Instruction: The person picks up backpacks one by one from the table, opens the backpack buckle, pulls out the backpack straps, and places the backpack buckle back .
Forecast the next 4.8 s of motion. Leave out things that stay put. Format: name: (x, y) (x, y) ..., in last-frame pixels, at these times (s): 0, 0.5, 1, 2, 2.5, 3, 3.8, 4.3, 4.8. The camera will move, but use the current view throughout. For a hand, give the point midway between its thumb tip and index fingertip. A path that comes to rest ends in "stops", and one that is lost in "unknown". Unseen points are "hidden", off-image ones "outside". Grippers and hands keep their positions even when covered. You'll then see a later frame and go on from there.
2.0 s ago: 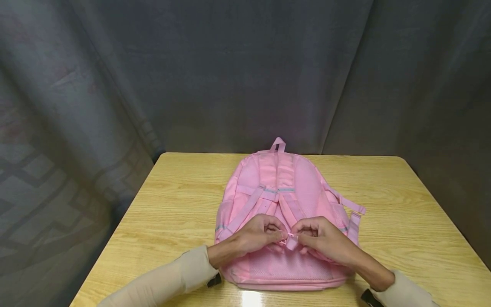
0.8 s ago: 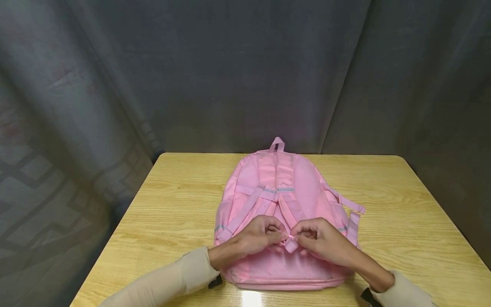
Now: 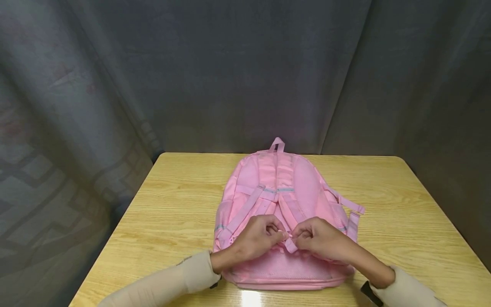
pink backpack strap with buckle: (290, 238) (289, 238) (288, 236) (286, 230) (289, 233) (289, 235) (285, 231) (283, 230) (287, 232)

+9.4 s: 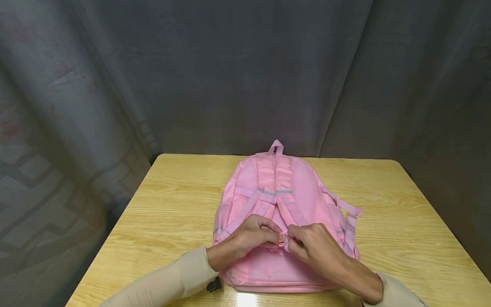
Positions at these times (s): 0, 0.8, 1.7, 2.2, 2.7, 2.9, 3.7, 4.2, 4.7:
right hand: (297, 245) (296, 244) (301, 237) (291, 240) (293, 241) (291, 242) (297, 244) (304, 243) (308, 242)

